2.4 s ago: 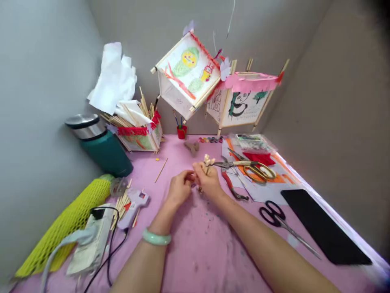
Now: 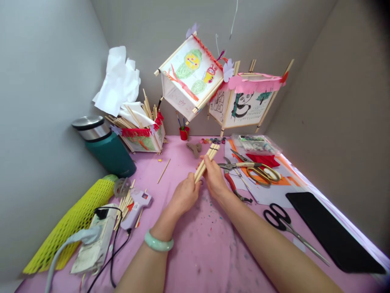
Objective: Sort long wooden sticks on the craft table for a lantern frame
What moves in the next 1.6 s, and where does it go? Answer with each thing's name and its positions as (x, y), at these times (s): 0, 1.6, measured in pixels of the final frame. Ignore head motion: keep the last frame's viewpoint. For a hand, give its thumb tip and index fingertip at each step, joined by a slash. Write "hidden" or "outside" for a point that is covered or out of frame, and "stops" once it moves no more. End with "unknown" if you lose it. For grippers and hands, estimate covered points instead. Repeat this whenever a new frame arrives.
bundle of long wooden sticks: (204, 164) (171, 167)
left hand: (198, 182)/(196, 181) (171, 167)/(171, 162)
right hand: (205, 156)/(202, 161) (198, 173)/(194, 172)

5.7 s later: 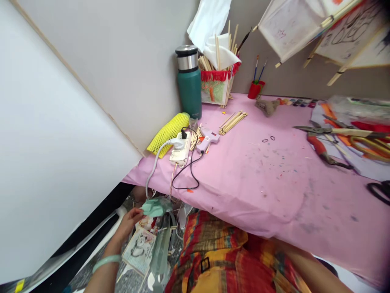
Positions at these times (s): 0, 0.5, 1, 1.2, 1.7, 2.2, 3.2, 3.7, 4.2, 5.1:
mint green cloth: (156, 207) (176, 240) (250, 209) (291, 182) outside outside (274, 125) (266, 103) (264, 121) (321, 133)
red-handled pliers: (324, 152) (324, 152) (324, 152) (324, 152) (331, 155) (337, 150) (352, 139) stops
brown branched wood piece: (267, 107) (267, 107) (267, 107) (267, 107) (267, 107) (267, 107) (267, 107) (267, 96) (271, 100) (271, 100)
left hand: (146, 212)/(143, 213) (151, 227)/(148, 236) (234, 220)/(230, 212) (282, 193)/(295, 195) (326, 150)/(333, 153) (371, 128)/outside unknown

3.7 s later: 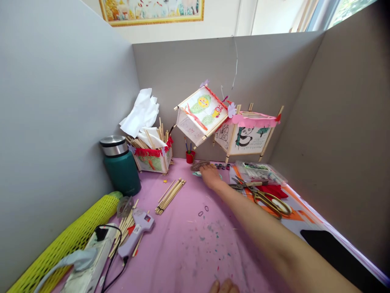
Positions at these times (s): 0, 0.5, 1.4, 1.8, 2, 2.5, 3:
mint green cloth: (197, 173) (198, 193) (234, 207) (236, 207) (236, 208) (235, 207) (232, 206)
small dark rubber band: (200, 214) (200, 214) (200, 214) (200, 214) (203, 234) hidden hidden
right hand: (199, 176)/(200, 171) (196, 193)/(199, 193) (231, 204)/(230, 203) (234, 205)/(233, 205) (234, 205)/(234, 206) (234, 205)/(235, 210) (231, 205)/(231, 208)

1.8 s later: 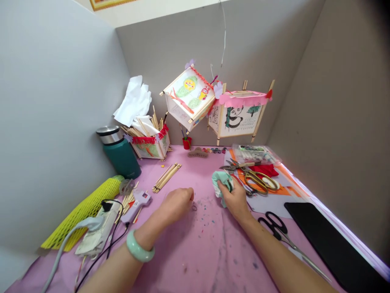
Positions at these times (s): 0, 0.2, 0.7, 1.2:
left hand: (186, 201)/(190, 201) (191, 207)/(195, 208) (188, 188)/(192, 189) (182, 139)/(182, 138)

